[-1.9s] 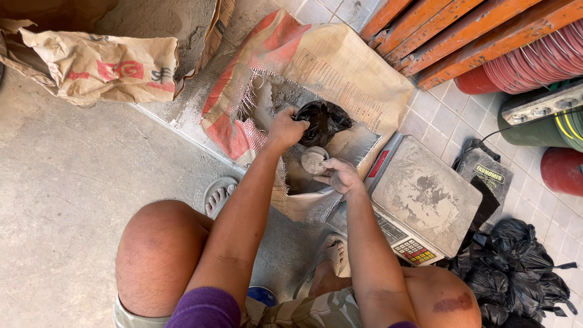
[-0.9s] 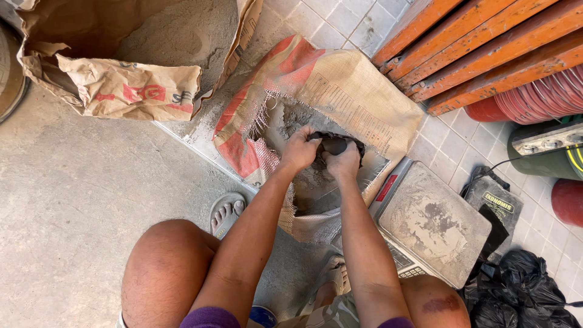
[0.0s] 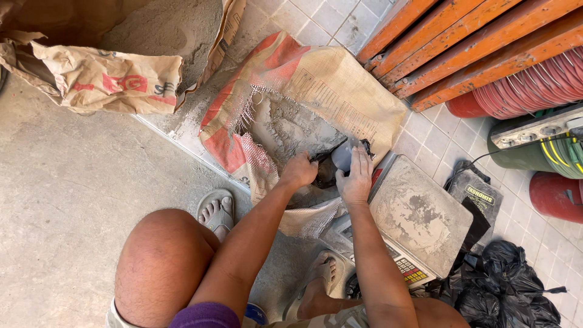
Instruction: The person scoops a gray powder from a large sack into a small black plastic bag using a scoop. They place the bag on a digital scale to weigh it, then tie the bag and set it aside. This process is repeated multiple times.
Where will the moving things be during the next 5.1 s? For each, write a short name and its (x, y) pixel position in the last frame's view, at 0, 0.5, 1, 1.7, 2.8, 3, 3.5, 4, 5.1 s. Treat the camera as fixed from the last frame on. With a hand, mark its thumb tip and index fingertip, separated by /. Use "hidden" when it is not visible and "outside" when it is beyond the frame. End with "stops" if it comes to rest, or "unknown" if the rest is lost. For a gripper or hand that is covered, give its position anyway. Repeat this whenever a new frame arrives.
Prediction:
small gray plastic scoop cup: (344, 156) (331, 137) (291, 147) (280, 171) (303, 151) (328, 149) (343, 161) (339, 158) (306, 131)
left hand: (311, 160)/(309, 160) (316, 169)/(305, 167) (266, 171)/(262, 167) (258, 188)/(255, 182) (291, 172)/(286, 148) (311, 168)/(305, 149) (310, 160)/(306, 158) (312, 157)/(313, 164) (290, 160)/(284, 164)
right hand: (345, 171)/(355, 147) (318, 144)/(342, 127) (283, 160)/(299, 134) (268, 182)/(290, 164) (310, 151)/(311, 149) (335, 152)/(334, 151) (344, 163)/(354, 157) (334, 169)/(348, 150) (293, 132)/(321, 124)

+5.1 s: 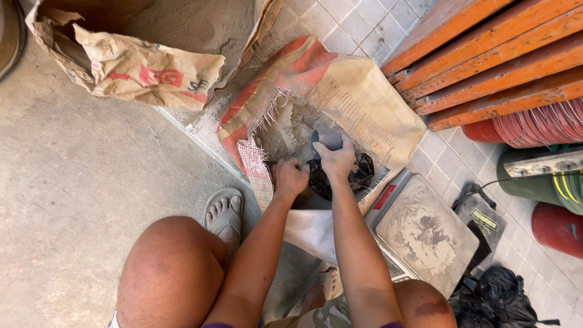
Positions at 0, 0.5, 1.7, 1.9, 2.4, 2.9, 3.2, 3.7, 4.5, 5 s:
small gray plastic scoop cup: (328, 139) (294, 135) (355, 175) (343, 172) (361, 178) (357, 193) (357, 190) (366, 154) (310, 151) (281, 150)
small black plastic bag: (339, 175) (340, 175) (343, 180) (348, 180) (349, 180) (338, 196) stops
left hand: (308, 167)/(301, 170) (302, 182)/(301, 185) (322, 172)/(330, 174) (334, 171)/(338, 168) (333, 167)/(339, 163) (323, 189)/(323, 195) (320, 187)/(320, 178) (309, 194)/(305, 182) (301, 205)/(299, 207) (304, 202)/(302, 205)
right hand: (316, 140)/(343, 134) (281, 140)/(306, 129) (362, 181)/(362, 171) (345, 177)/(349, 170) (351, 188)/(374, 173) (349, 208)/(368, 184) (353, 204)/(365, 189) (356, 154)/(388, 150) (297, 158)/(324, 150) (266, 156)/(285, 153)

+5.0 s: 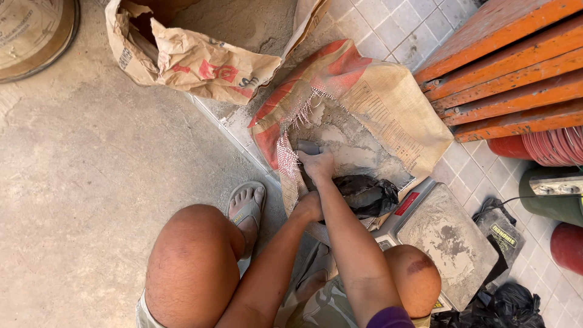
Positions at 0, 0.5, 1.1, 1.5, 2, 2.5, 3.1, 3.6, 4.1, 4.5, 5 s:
small gray plastic scoop cup: (309, 149) (322, 146) (379, 184) (378, 189) (396, 160) (371, 143) (321, 132) (376, 162) (396, 193) (373, 188) (368, 181)
small black plastic bag: (361, 197) (366, 194) (358, 191) (356, 187) (366, 192) (354, 193) (363, 193) (360, 193) (367, 199) (352, 199) (347, 199)
left hand: (330, 202)/(327, 204) (342, 197)/(339, 198) (350, 175)/(341, 169) (353, 175)/(347, 170) (352, 194)/(343, 189) (359, 220)/(348, 207) (339, 214)/(340, 215) (346, 176)/(342, 173) (366, 184)/(360, 171) (352, 181)/(346, 168) (351, 179)/(344, 167)
right hand: (295, 154)/(312, 152) (331, 148)/(330, 147) (386, 189)/(392, 183) (373, 205)/(383, 188) (388, 160)/(405, 161) (359, 144)/(385, 148) (309, 135)/(325, 129) (386, 166)/(389, 163) (407, 197)/(403, 194) (383, 194)/(383, 189) (359, 191)/(382, 174)

